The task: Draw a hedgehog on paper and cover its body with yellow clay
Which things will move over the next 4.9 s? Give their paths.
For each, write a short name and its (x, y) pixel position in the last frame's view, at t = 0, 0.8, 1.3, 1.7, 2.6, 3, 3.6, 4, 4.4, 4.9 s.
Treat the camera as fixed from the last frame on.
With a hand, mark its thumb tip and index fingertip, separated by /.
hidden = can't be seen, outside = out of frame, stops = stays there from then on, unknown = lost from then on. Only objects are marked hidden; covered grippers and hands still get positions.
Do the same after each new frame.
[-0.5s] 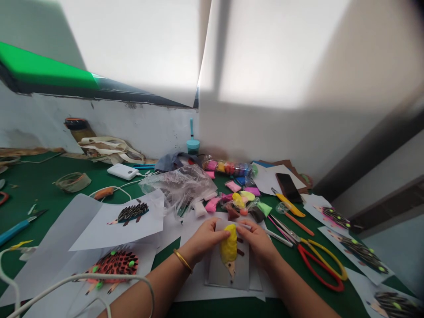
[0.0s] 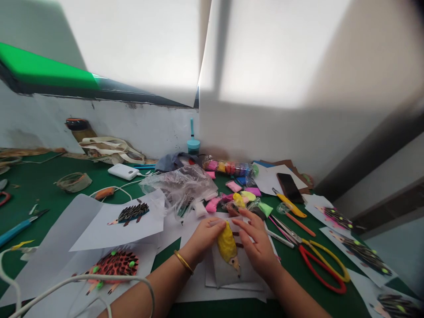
paper card with yellow clay hedgehog: (229, 250) (229, 250) (229, 249) (229, 250) (229, 251) (229, 252) (230, 251) (233, 247) (232, 225) (230, 230)
left hand: (229, 223)/(230, 228) (229, 223)/(230, 227) (227, 222)/(227, 224) (229, 224)/(227, 224) (231, 230)/(229, 228) (231, 228)/(228, 228) (225, 218)/(225, 223) (224, 218)/(220, 220) (214, 211)/(213, 210) (227, 227)/(228, 217)
right hand: (241, 231)/(233, 220) (239, 234)/(227, 223) (241, 231)/(239, 211) (237, 228)/(238, 241) (237, 229)/(240, 243) (236, 229)/(242, 244) (236, 229)/(238, 242) (249, 220)/(232, 232) (242, 234)/(233, 222) (242, 231)/(235, 221)

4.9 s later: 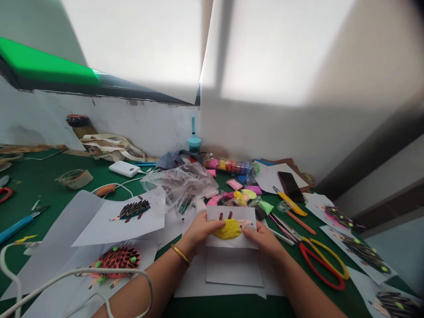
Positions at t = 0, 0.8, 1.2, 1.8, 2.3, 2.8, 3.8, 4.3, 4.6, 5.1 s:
paper card with yellow clay hedgehog: (231, 227) (231, 229) (234, 229) (236, 228) (235, 228) (237, 227) (236, 227) (232, 219) (237, 220) (233, 235)
left hand: (228, 224)/(229, 214) (228, 223)/(228, 216) (234, 227)/(233, 218) (237, 232)/(236, 223) (237, 231)/(235, 223) (239, 233)/(233, 224) (237, 231)/(236, 221) (226, 216)/(227, 208) (233, 222)/(231, 211) (234, 228)/(233, 222)
right hand: (243, 228)/(236, 219) (241, 231)/(234, 226) (241, 229)/(235, 213) (239, 225)/(235, 216) (239, 225)/(238, 216) (239, 225)/(239, 214) (241, 223)/(241, 212) (244, 222)/(242, 212) (243, 221)/(239, 209) (237, 232)/(230, 223)

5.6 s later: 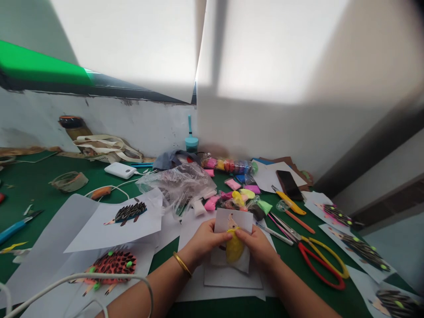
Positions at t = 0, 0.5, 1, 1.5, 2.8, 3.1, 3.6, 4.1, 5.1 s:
left hand: (236, 236)/(235, 227) (230, 225)/(231, 228) (231, 226)/(231, 229) (232, 227)/(230, 226) (234, 229)/(232, 226) (234, 229)/(233, 225) (234, 230)/(233, 227) (233, 230)/(233, 227) (231, 226)/(230, 222)
right hand: (237, 231)/(229, 222) (236, 231)/(230, 223) (237, 229)/(230, 222) (235, 231)/(228, 222) (239, 226)/(231, 222) (241, 224)/(232, 221) (239, 226)/(231, 221) (240, 224)/(232, 219) (234, 227)/(229, 233)

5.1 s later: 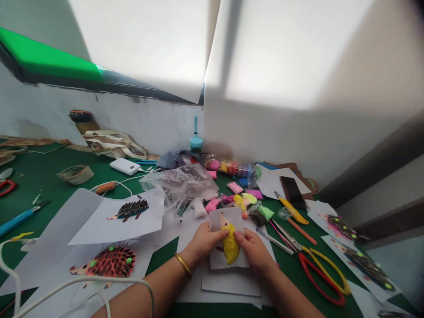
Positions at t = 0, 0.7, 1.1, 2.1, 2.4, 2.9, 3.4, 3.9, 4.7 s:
paper card with yellow clay hedgehog: (229, 239) (239, 226) (245, 251) (228, 247) (228, 248) (227, 248) (227, 248) (227, 247) (230, 243)
stack of small white paper sheets: (231, 279) (231, 279) (225, 278) (225, 270) stops
left hand: (232, 231)/(230, 226) (220, 218)/(224, 222) (220, 253)/(225, 237) (210, 216)/(214, 214) (217, 236)/(219, 236) (222, 267)/(219, 239) (222, 268)/(219, 238) (222, 267)/(220, 237) (228, 243)/(226, 229)
right hand: (235, 231)/(229, 237) (245, 225)/(237, 219) (252, 241)/(243, 237) (235, 236)/(228, 223) (244, 249)/(231, 239) (229, 263)/(225, 240) (229, 258)/(226, 238) (232, 254)/(228, 234) (252, 218)/(253, 208)

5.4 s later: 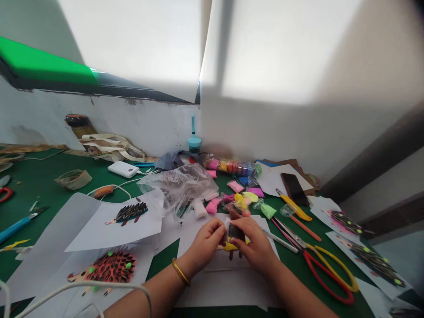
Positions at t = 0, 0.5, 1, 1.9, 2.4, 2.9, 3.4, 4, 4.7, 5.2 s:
left hand: (228, 226)/(224, 236) (232, 233)/(225, 235) (231, 233)/(223, 237) (230, 233)/(227, 237) (231, 232)/(224, 237) (224, 229)/(222, 230) (229, 236)/(232, 235) (226, 230)/(228, 232) (220, 221)/(221, 227) (223, 221)/(222, 223)
right hand: (232, 239)/(230, 225) (233, 237)/(231, 224) (232, 239)/(229, 229) (233, 242)/(230, 229) (233, 241)/(230, 226) (235, 236)/(231, 225) (232, 241)/(228, 234) (232, 239)/(229, 231) (232, 240)/(229, 229) (233, 239)/(230, 228)

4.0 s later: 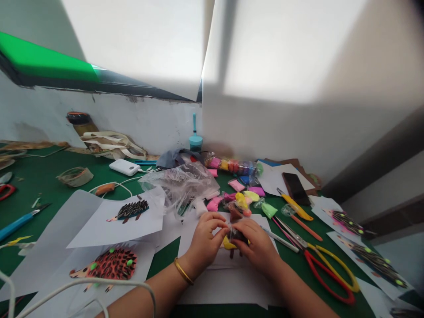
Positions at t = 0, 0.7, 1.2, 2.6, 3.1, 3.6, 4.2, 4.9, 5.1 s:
black clay in clear bag: (237, 234) (238, 234) (239, 233) (240, 231) (266, 211) (261, 209) stops
left hand: (228, 229)/(229, 231) (222, 220)/(222, 226) (224, 220)/(223, 222) (223, 231)/(234, 226) (220, 221)/(222, 213) (220, 220)/(220, 212) (220, 224)/(223, 218) (219, 213)/(217, 207) (219, 214)/(217, 209)
right hand: (234, 238)/(230, 230) (234, 239)/(230, 228) (234, 237)/(232, 227) (236, 235)/(233, 224) (263, 214)/(262, 202) (258, 221)/(254, 219) (262, 227)/(256, 224) (246, 215)/(238, 205) (244, 224)/(243, 224)

